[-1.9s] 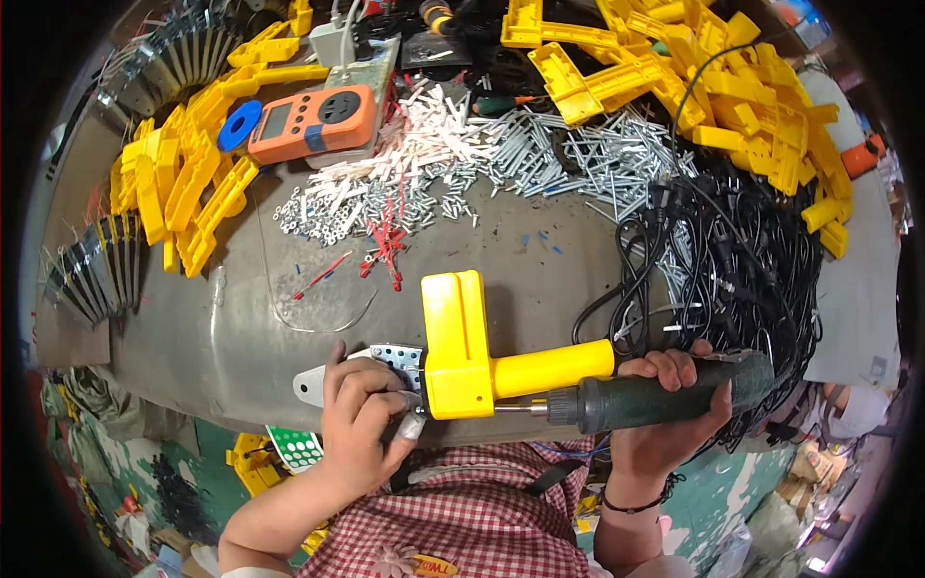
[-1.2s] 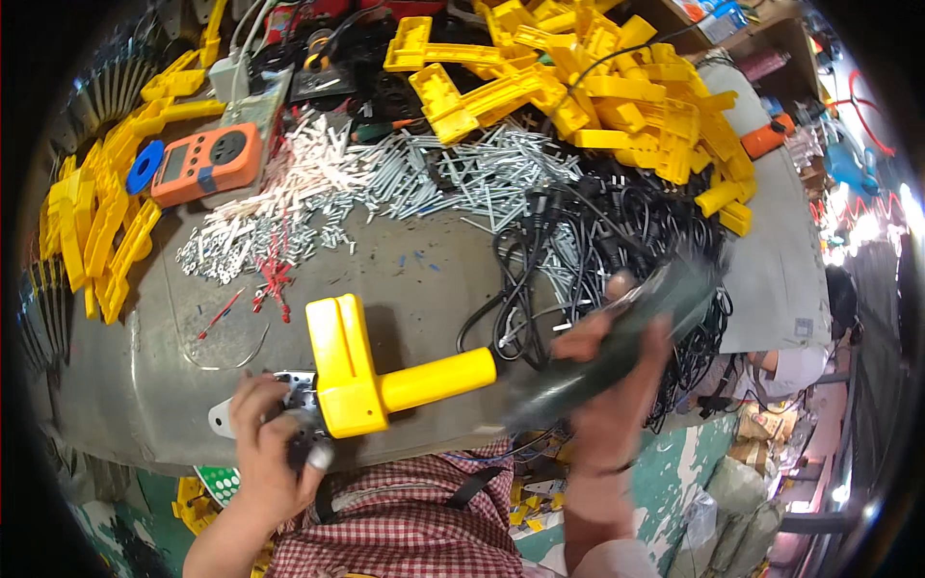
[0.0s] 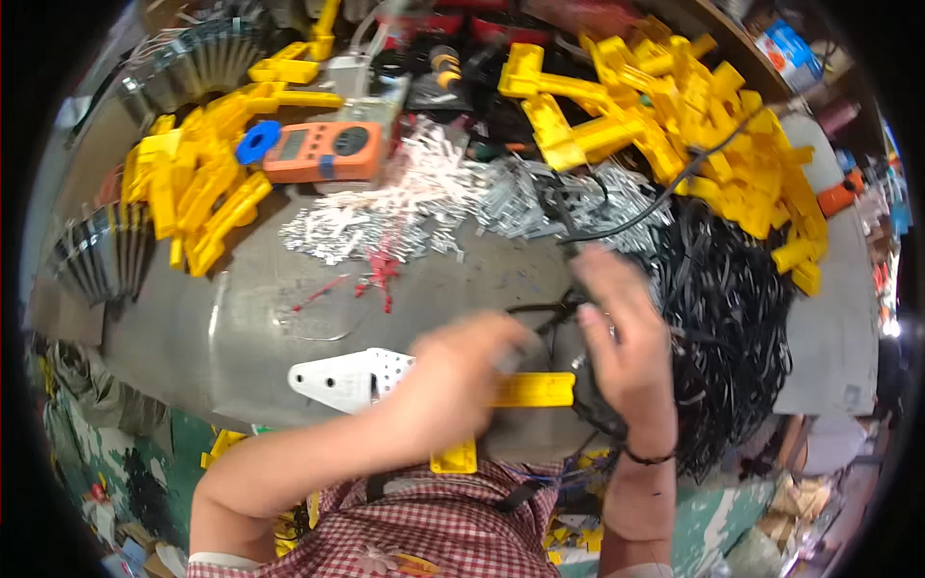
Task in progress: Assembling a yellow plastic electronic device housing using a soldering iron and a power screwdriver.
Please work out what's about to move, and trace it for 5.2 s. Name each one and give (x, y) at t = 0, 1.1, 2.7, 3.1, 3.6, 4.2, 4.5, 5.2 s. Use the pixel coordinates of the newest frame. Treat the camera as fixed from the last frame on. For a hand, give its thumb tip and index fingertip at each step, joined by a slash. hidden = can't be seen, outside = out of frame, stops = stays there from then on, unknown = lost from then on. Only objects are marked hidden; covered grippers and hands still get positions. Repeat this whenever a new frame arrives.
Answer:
dark green power screwdriver: (590, 340) (604, 313) stops
black power cord with blue and brown leads: hidden (789, 330) (593, 342) (592, 345) (587, 345) (582, 352) (584, 356) (593, 352)
white insulating sleeve: hidden hidden (439, 355) (441, 355) (455, 349) (468, 342) (456, 358) (478, 413)
left hand: (494, 368)/(519, 345) (554, 551)/(569, 537) (430, 367)/(423, 345) (435, 365)/(420, 347) (433, 376)/(437, 358) (444, 338)/(452, 315) (340, 233)/(349, 213) (443, 381)/(444, 364)
right hand: (588, 313)/(584, 268) (778, 344)/(803, 324) (480, 370)/(471, 354) (469, 371)/(471, 359) (464, 383)/(473, 374) (479, 372)/(476, 324) (475, 370)/(471, 364) (469, 366)/(470, 359)

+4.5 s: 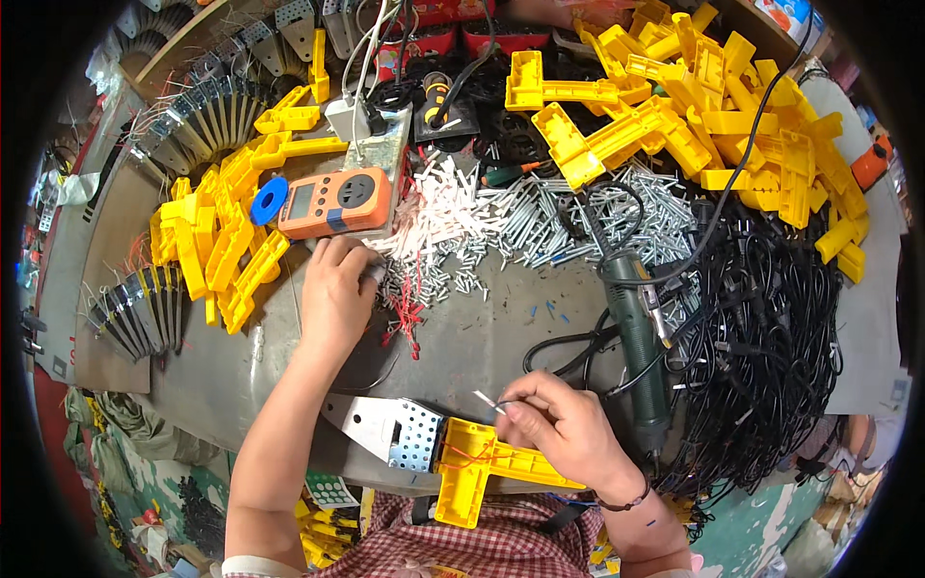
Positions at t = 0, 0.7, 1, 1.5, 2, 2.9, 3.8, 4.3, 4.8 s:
black power cord with blue and brown leads: (619, 389) (624, 389) (617, 392) (617, 390) (620, 392) (595, 407) (622, 393) (605, 402) (629, 422)
white insulating sleeve: (487, 400) (508, 457) (497, 460) (494, 456) (480, 421) hidden hidden hidden hidden
white insulating sleeve: hidden (474, 427) (448, 401) (466, 401) (485, 400) hidden hidden hidden hidden
red indicator light with red leads: hidden hidden hidden hidden hidden (441, 453) (469, 380) (461, 378) (484, 413)
left hand: (366, 282)/(371, 262) (467, 432)/(468, 415) (455, 415)/(452, 395) (450, 421)/(452, 412) (481, 431)/(472, 385) (396, 448)/(394, 434) (448, 412)/(444, 392) (445, 401)/(446, 383) (455, 422)/(452, 411)
right hand: (506, 412)/(503, 405) (497, 412)/(499, 403) (490, 420)/(504, 415) (488, 423)/(502, 408) (504, 411)/(512, 346) (482, 460)/(479, 435) (492, 407)/(495, 390) (472, 444)/(498, 437) (504, 420)/(505, 408)

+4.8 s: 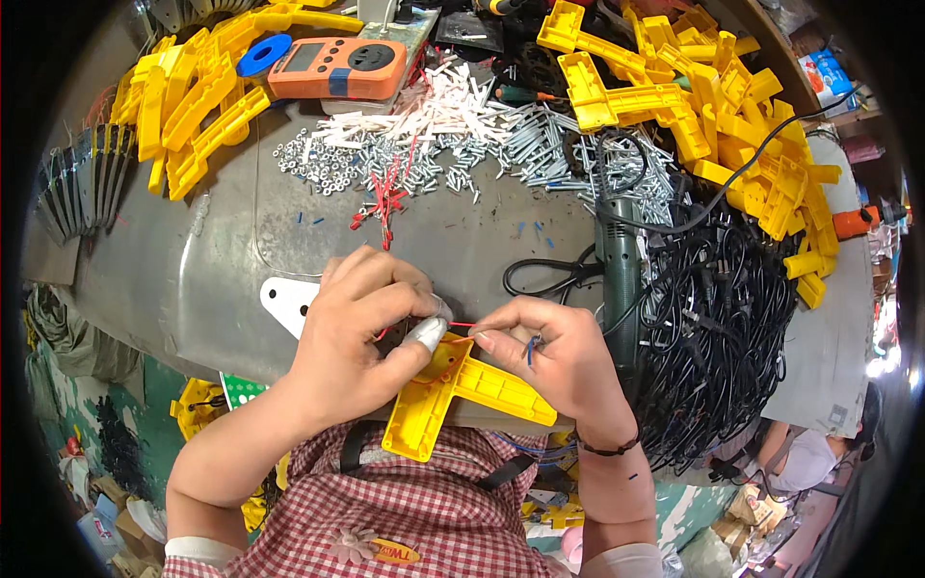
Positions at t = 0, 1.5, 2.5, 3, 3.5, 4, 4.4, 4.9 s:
black power cord with blue and brown leads: (614, 358) (601, 335) (594, 335) (593, 335) (601, 336) (599, 321) (586, 330) (600, 331)
red indicator light with red leads: (457, 325) (375, 337) (379, 360) (384, 337) (390, 315) (396, 294) (416, 291) (422, 276)
left hand: (421, 331)/(423, 316) (402, 327)/(411, 305) (412, 332)/(412, 267) (412, 317)/(447, 262) (422, 354)/(445, 313) (410, 306)/(400, 232) (397, 344)/(382, 252) (400, 333)/(406, 315)
right hand: (479, 336)/(478, 325) (483, 313)/(488, 305) (454, 317)/(459, 313) (467, 329)/(473, 321) (450, 337)/(449, 334) (453, 306)/(449, 288) (451, 289)/(455, 289) (476, 375)/(463, 351)

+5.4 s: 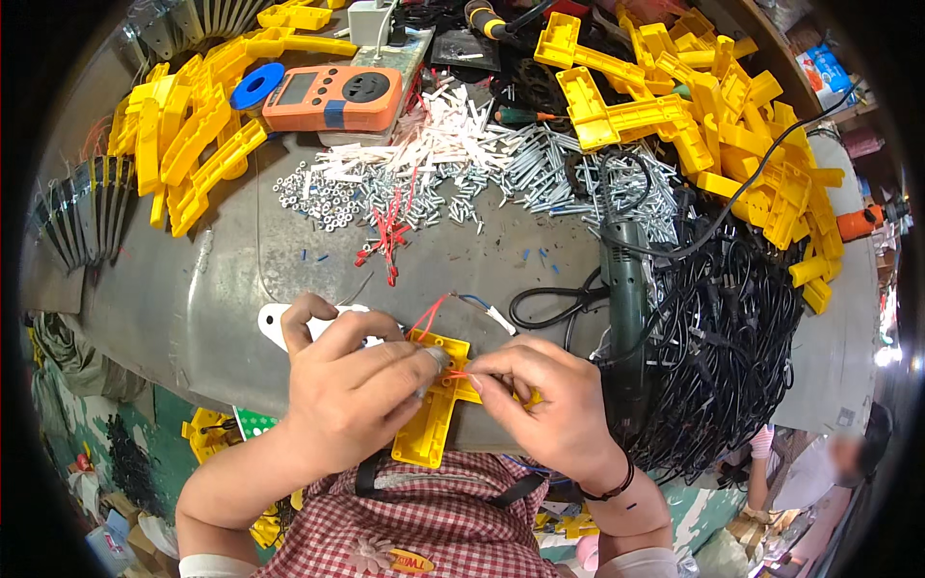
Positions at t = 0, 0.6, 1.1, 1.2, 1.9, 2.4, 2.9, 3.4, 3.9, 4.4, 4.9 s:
black power cord with blue and brown leads: (604, 361) (604, 361) (508, 301) (511, 327) (610, 368) (609, 367) (598, 355) (595, 366) (526, 344) (545, 363) (545, 363)
thin silver solder wire: (266, 290) (266, 290) (266, 290) (266, 290) (266, 290) (266, 290) (266, 290) (266, 290) (250, 239) (284, 275) (376, 227)
white insulating sleeve: (500, 319) (500, 319) (512, 330) (514, 332) hidden hidden hidden hidden hidden hidden (488, 336)
left hand: (414, 379)/(429, 360) (438, 403)/(442, 377) (437, 384)/(442, 367) (434, 383)/(440, 363) (424, 368)/(431, 341) (431, 370)/(450, 339) (415, 364)/(402, 298) (439, 368)/(456, 331) (282, 304)/(300, 265) (260, 301)/(275, 271) (362, 264)/(356, 240)
right hand: (476, 385)/(479, 368) (482, 400)/(469, 375) (474, 310)/(464, 296) (480, 307)/(475, 295) (468, 353)/(467, 341) (467, 360)/(464, 350) (462, 350)/(468, 324) (468, 357)/(464, 352) (489, 353)/(494, 341) (340, 237)/(327, 212) (479, 55)/(499, 28)

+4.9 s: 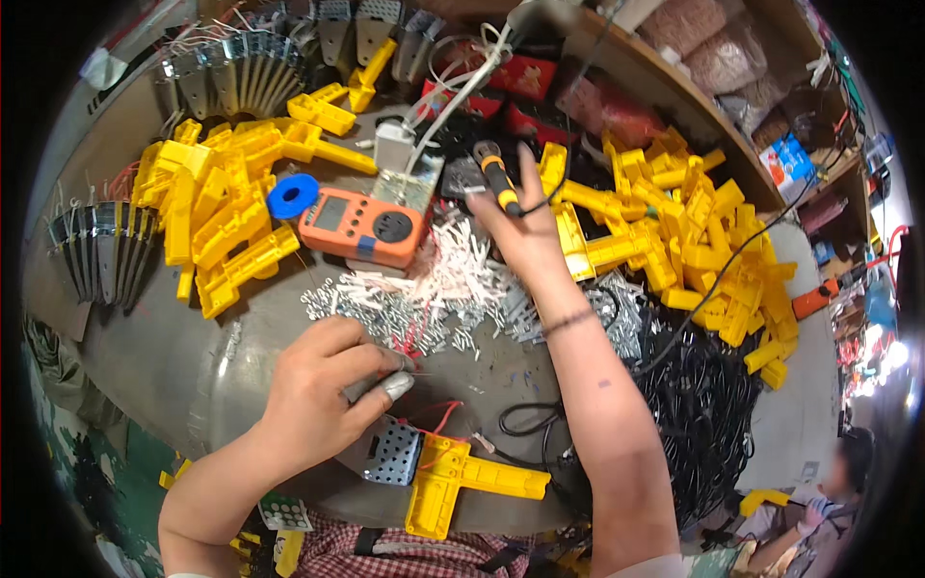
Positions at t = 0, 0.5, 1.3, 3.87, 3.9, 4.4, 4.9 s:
yellow plastic housing with perforated metal plate: (441, 465) (441, 465) (441, 465) (441, 465) (441, 465) (431, 468) (428, 495)
black power cord with blue and brown leads: (528, 464) (528, 464) (528, 464) (528, 464) (528, 464) (528, 464) (544, 474)
black and yellow soldering iron: (499, 179) (586, 290) (544, 294) (613, 251) (615, 240) (497, 180) (497, 180)
thin silver solder wire: (412, 364) (443, 386) (438, 384) (281, 354) (232, 337) (270, 358) (314, 381)
white insulating sleeve: (484, 442) (484, 442) (484, 442) (484, 442) (484, 442) (484, 442) (467, 452)
left hand: (389, 383)/(387, 365) (403, 388)/(404, 365) (397, 388)/(404, 365) (268, 388)/(265, 372) (249, 390)/(248, 374) (373, 496)/(388, 422) (457, 490)/(471, 469)
right hand: (483, 196)/(501, 168) (587, 253)/(573, 262) (539, 264)/(532, 281) (625, 240)/(612, 248) (625, 234)/(614, 236) (510, 253)/(510, 241) (520, 482)/(519, 463)

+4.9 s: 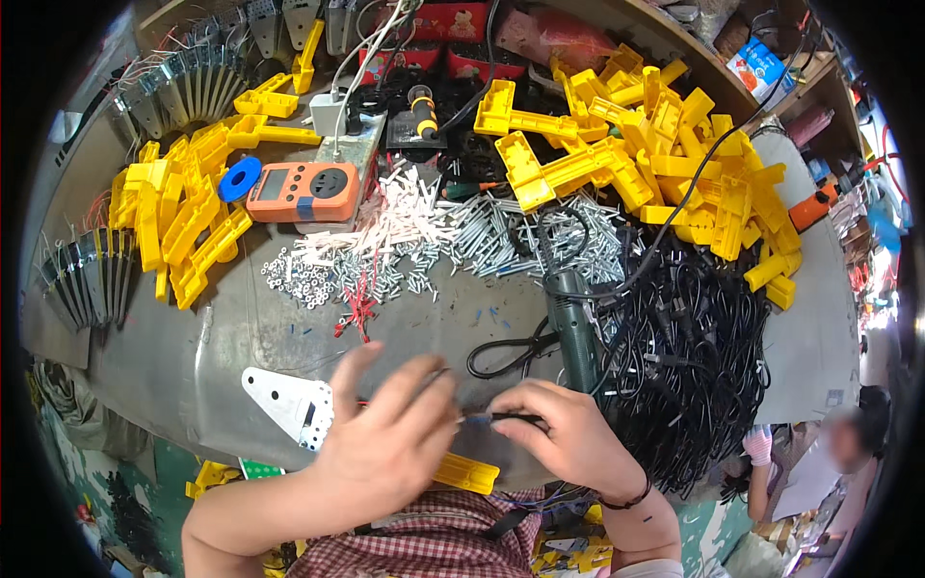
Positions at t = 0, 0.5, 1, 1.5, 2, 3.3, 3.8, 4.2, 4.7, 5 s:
yellow plastic housing with perforated metal plate: (448, 468) (448, 468) (448, 468) (399, 434) (391, 440) (393, 427) (391, 429) (388, 434) (388, 434) (406, 447)
black power cord with blue and brown leads: (523, 419) (473, 413) (486, 432) (560, 403) (525, 425) (525, 425) (525, 425) (525, 425) (525, 425) hidden
thin silver solder wire: (280, 340) (327, 355) (327, 355) (327, 355) (327, 355) (327, 355) (327, 355) (327, 355) (327, 355) hidden
small green-handled screwdriver: (464, 189) (464, 189) (464, 189) (464, 189) (464, 189) (465, 449) hidden hidden hidden (485, 270)
white insulating sleeve: (433, 396) (411, 409) (421, 393) stops
left hand: (430, 441)/(439, 417) (382, 428)/(389, 405) (397, 433)/(388, 411) (389, 453)/(386, 435) (377, 450)/(377, 442) (390, 487)/(403, 458) (388, 496)/(398, 470) (485, 508)/(481, 475) (473, 560)/(501, 492) (431, 476)/(409, 419)
right hand: (498, 429)/(497, 409) (430, 413)/(433, 405) (443, 442)/(441, 421) (433, 442)/(432, 425) (483, 284)/(491, 282) (466, 424)/(433, 468) (396, 453)/(403, 492) (391, 406)/(385, 429) (378, 445)/(361, 437) (458, 277)/(469, 222)

